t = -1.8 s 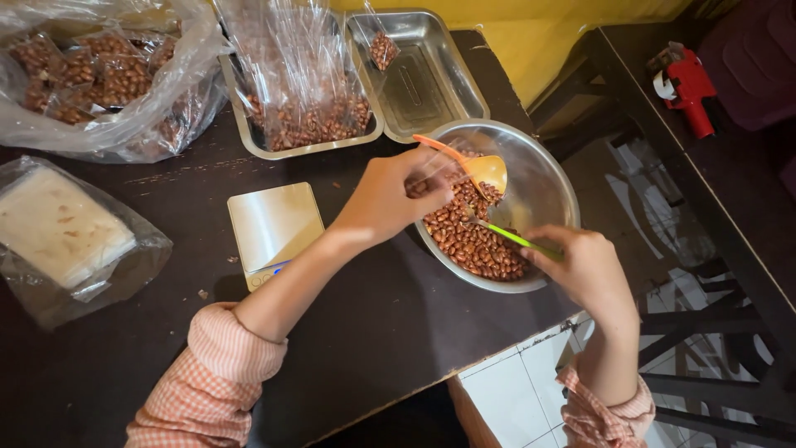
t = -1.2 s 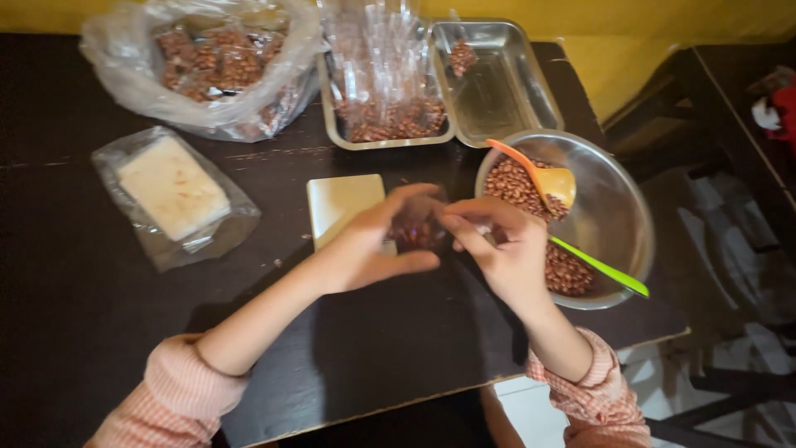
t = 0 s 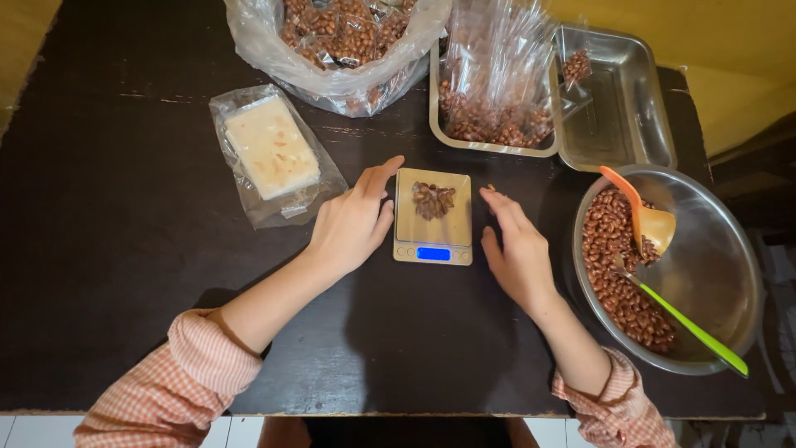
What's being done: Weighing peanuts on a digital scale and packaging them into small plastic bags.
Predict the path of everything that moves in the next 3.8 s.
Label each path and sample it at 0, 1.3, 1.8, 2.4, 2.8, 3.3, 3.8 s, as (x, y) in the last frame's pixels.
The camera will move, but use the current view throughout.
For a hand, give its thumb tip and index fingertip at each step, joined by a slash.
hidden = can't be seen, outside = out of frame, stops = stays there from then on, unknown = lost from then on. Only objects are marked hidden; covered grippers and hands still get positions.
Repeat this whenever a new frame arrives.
small clear plastic bag of peanuts: (433, 204) (445, 224) (440, 260) (548, 250) (580, 240) (570, 239) (568, 244)
metal spoon with green handle: (682, 319) (682, 319) (682, 319) (675, 306) (709, 303) (690, 315) (710, 326)
left hand: (382, 204)/(398, 162) (427, 234)/(430, 235) (472, 292)/(475, 242) (565, 274)/(569, 255) (598, 261)/(598, 245) (572, 263)/(585, 242) (568, 270)/(576, 253)
right hand: (490, 231)/(480, 195) (457, 245)/(461, 215) (470, 254)/(466, 247) (694, 332)/(699, 292) (727, 311)/(743, 299) (690, 333)/(695, 330) (743, 349)/(747, 348)

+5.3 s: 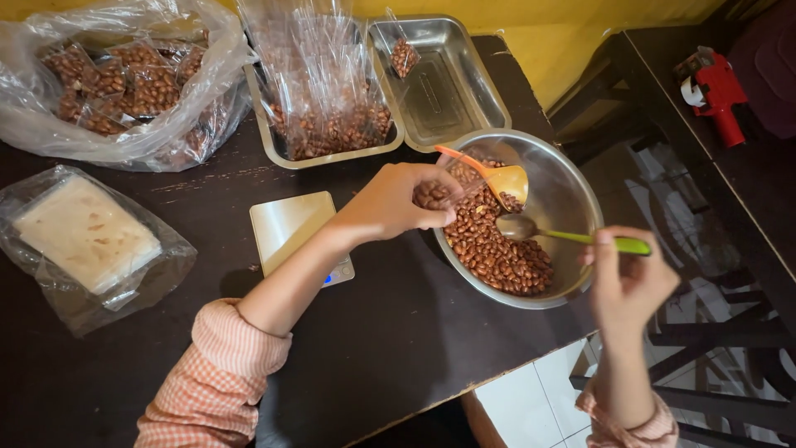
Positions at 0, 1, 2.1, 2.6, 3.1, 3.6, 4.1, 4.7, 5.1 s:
small clear plastic bag of peanuts: (435, 193) (442, 213) (429, 200) (436, 215) (342, 234) (292, 229) stops
metal spoon with green handle: (572, 236) (642, 190) (532, 239) (514, 254) (513, 262) stops
left hand: (453, 216)/(459, 204) (453, 249)/(465, 233) (441, 236)/(451, 207) (453, 248)/(467, 213) (325, 252)/(318, 226) (278, 252)/(279, 248) (265, 238)/(265, 227) stops
right hand: (604, 231)/(601, 230) (720, 185)/(704, 195) (542, 254)/(550, 245) (485, 256)/(490, 226) (361, 232)/(359, 225) (331, 254)/(321, 250) (365, 245)/(340, 204) stops

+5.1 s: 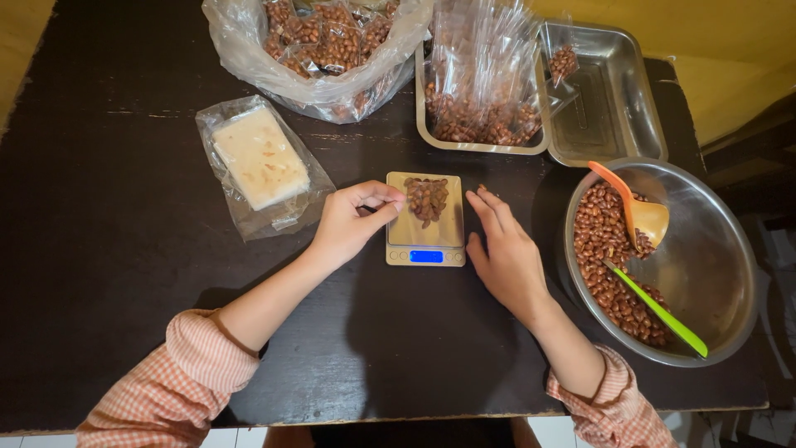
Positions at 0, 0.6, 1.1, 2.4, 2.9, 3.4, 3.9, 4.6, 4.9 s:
small clear plastic bag of peanuts: (427, 203) (443, 220) (445, 244) (660, 303) (643, 301) (646, 307) (641, 314) (470, 259) (429, 221)
left hand: (400, 204)/(402, 195) (419, 222)/(412, 190) (444, 252)/(449, 234) (653, 301)/(646, 299) (671, 289)/(654, 286) (675, 302)/(662, 300) (664, 304)/(640, 296) (462, 239)/(469, 228) (415, 218)/(416, 212)
right hand: (476, 237)/(468, 194) (466, 226)/(467, 220) (471, 240)/(474, 231) (649, 313)/(645, 308) (665, 295)/(649, 305) (684, 289)/(659, 293) (669, 287)/(651, 275) (493, 246)/(486, 231) (452, 218)/(436, 206)

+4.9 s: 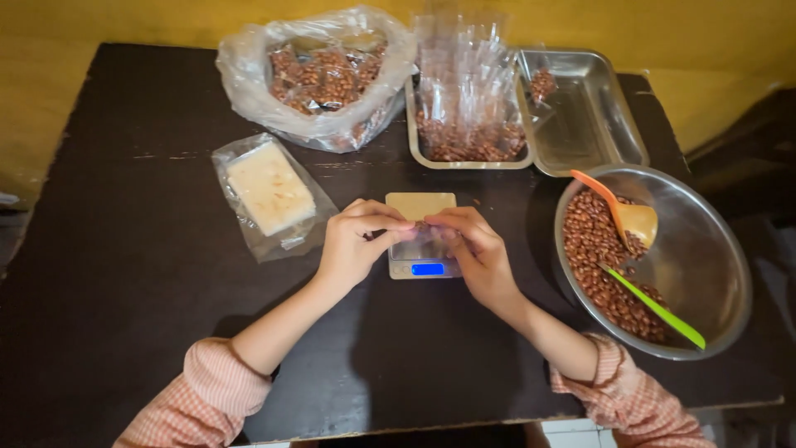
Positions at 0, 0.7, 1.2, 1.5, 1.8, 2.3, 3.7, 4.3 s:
small clear plastic bag of peanuts: (424, 233) (415, 223) (415, 226) (415, 226) (415, 226) (422, 232) (607, 280) (631, 298)
left hand: (412, 231)/(412, 225) (389, 226)/(402, 215) (383, 223)/(398, 209) (382, 222)/(396, 208) (384, 224)/(397, 210) (404, 236)/(410, 220) (608, 268)/(604, 260) (643, 274)/(624, 277)
right hand: (446, 229)/(430, 219) (445, 243)/(433, 217) (469, 226)/(457, 197) (470, 221)/(460, 195) (464, 225)/(458, 196) (445, 235)/(441, 231) (614, 271)/(612, 274) (649, 279)/(634, 277)

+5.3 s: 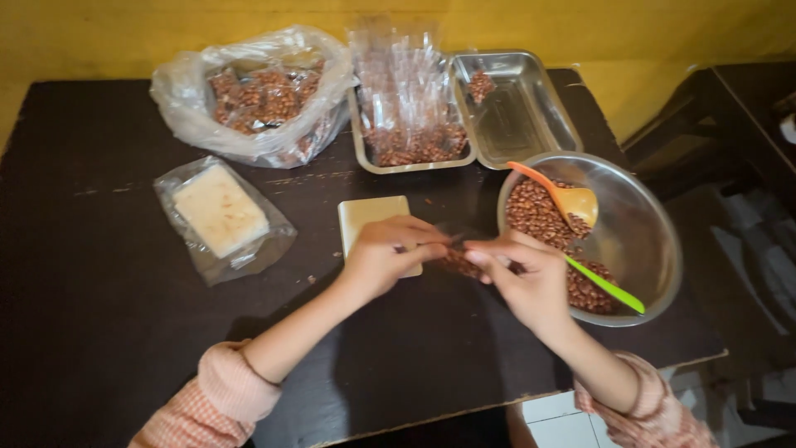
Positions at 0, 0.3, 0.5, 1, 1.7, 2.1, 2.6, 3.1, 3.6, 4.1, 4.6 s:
small clear plastic bag of peanuts: (459, 255) (382, 237) (376, 228) (374, 227) (377, 229) (377, 229) (397, 258) (395, 256) (398, 265) (492, 274) (587, 279)
left hand: (448, 246)/(448, 236) (355, 234)/(361, 235) (352, 235)/(357, 238) (345, 231)/(350, 232) (340, 223)/(341, 221) (348, 230)/(343, 232) (381, 265)/(384, 228) (390, 263)/(393, 243) (394, 257)/(400, 257) (485, 246)/(491, 243) (600, 269)/(605, 244)
right hand: (469, 255)/(470, 244) (406, 239)/(395, 235) (401, 241)/(390, 234) (411, 242)/(394, 224) (423, 236)/(407, 215) (406, 251)/(396, 232) (415, 244)/(411, 241) (398, 268)/(398, 251) (395, 272)/(397, 263) (493, 269)/(493, 268) (581, 282)/(580, 278)

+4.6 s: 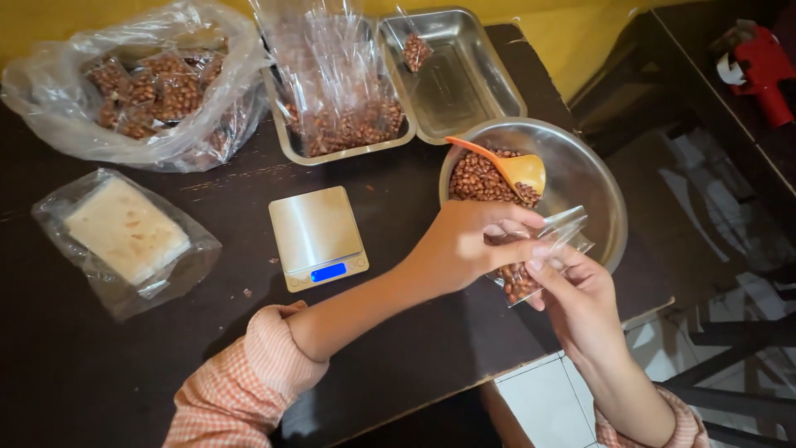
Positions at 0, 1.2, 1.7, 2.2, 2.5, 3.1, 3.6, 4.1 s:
small clear plastic bag of peanuts: (532, 261) (517, 273) (503, 275) (505, 269) (499, 262) (460, 234) (342, 230) (316, 216)
left hand: (542, 252)/(546, 224) (532, 241)/(529, 227) (519, 231)/(515, 223) (519, 239)/(521, 213) (519, 237)/(516, 204) (453, 216)/(445, 169) (321, 223)/(316, 218) (303, 226)/(298, 223)
right hand: (529, 261)/(529, 257) (536, 252)/(522, 258) (549, 245)/(514, 241) (531, 256)/(519, 259) (524, 254)/(513, 258) (491, 224)/(487, 234) (360, 218)/(364, 211) (335, 213)/(333, 208)

